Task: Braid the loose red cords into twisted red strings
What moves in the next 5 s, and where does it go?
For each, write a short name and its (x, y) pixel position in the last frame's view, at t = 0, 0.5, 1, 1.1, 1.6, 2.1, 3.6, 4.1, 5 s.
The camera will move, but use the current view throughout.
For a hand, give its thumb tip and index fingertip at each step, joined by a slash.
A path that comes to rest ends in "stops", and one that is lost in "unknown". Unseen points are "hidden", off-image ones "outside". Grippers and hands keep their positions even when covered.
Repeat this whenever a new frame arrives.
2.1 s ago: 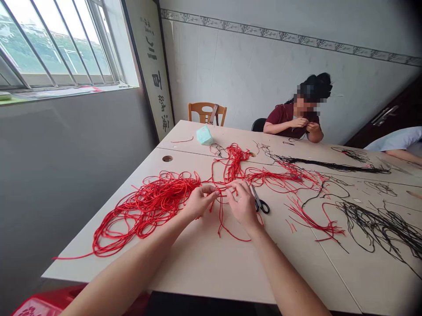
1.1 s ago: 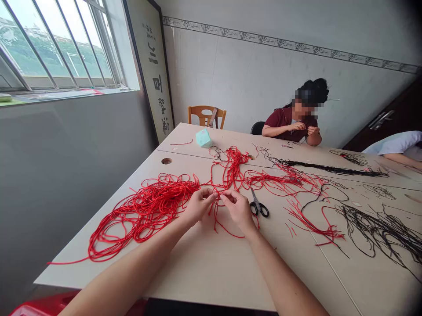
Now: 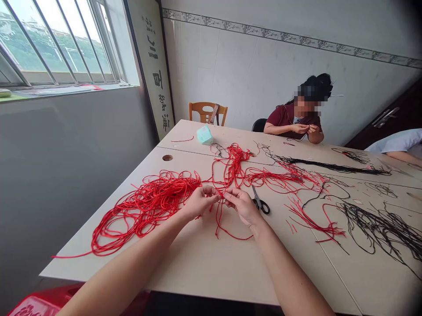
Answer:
left hand: (221, 196)/(219, 199) (220, 200)/(219, 201) (220, 199)/(219, 202) (220, 199)/(219, 202) (221, 198)/(218, 200) (224, 198)/(224, 197) (221, 196)/(221, 197) (214, 187)/(211, 189) (221, 192)/(223, 193)
right hand: (225, 194)/(222, 193) (223, 198)/(221, 198) (225, 196)/(221, 197) (225, 195)/(221, 196) (223, 196)/(222, 196) (228, 192)/(230, 192) (225, 192)/(225, 194) (219, 198)/(218, 199) (228, 189)/(227, 191)

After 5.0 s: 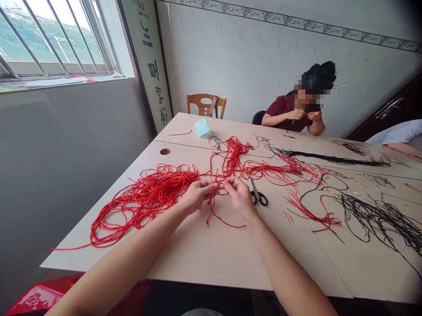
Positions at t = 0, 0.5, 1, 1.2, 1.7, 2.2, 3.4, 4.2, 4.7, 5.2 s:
right hand: (225, 182)/(224, 184) (220, 185)/(219, 186) (220, 187)/(218, 191) (225, 183)/(224, 187) (225, 184)/(224, 187) (225, 185)/(223, 187) (223, 187)/(223, 189) (223, 184)/(223, 184) stops

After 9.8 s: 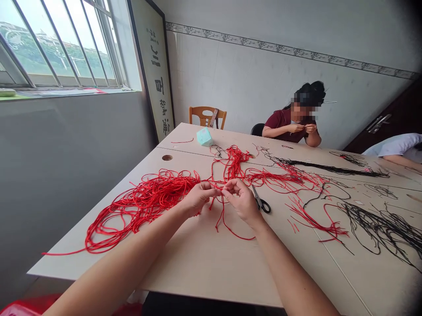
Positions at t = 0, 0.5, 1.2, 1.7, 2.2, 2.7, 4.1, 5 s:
left hand: (221, 193)/(217, 194) (222, 194)/(220, 193) (221, 194)/(217, 192) (221, 195)/(218, 193) (217, 199)/(215, 198) (220, 201)/(219, 204) (228, 197)/(227, 201) (218, 191)/(216, 194)
right hand: (224, 192)/(224, 188) (223, 193)/(219, 189) (224, 193)/(223, 187) (223, 193)/(218, 190) (223, 195)/(219, 195) (225, 190)/(224, 193) (228, 187)/(228, 189) (222, 190)/(221, 193)

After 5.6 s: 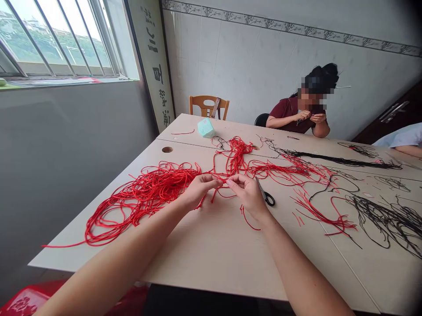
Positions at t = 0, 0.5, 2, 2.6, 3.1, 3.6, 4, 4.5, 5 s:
right hand: (230, 181)/(227, 183) (219, 184)/(216, 185) (226, 183)/(224, 183) (225, 186)/(223, 187) (228, 184)/(227, 185) (226, 185)/(225, 185) (225, 187)/(223, 187) (228, 188)/(226, 186) (228, 187)/(227, 182)

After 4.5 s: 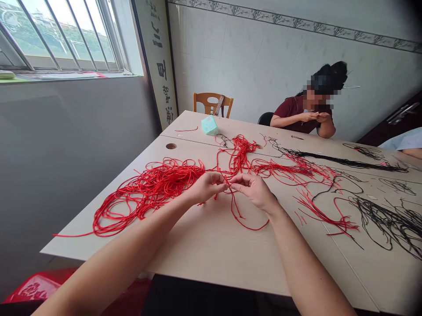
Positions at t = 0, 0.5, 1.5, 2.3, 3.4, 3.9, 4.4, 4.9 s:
left hand: (230, 185)/(227, 189) (231, 185)/(228, 187) (224, 189)/(223, 189) (229, 184)/(229, 190) (228, 182)/(225, 184) (229, 184)/(226, 185) (228, 179)/(231, 178) (229, 181)/(228, 180)
right hand: (232, 185)/(230, 183) (232, 184)/(231, 179) (230, 184)/(231, 179) (232, 183)/(236, 179) (230, 180)/(234, 177) (229, 182)/(234, 177) (236, 180)/(241, 172) (233, 181)/(239, 175)

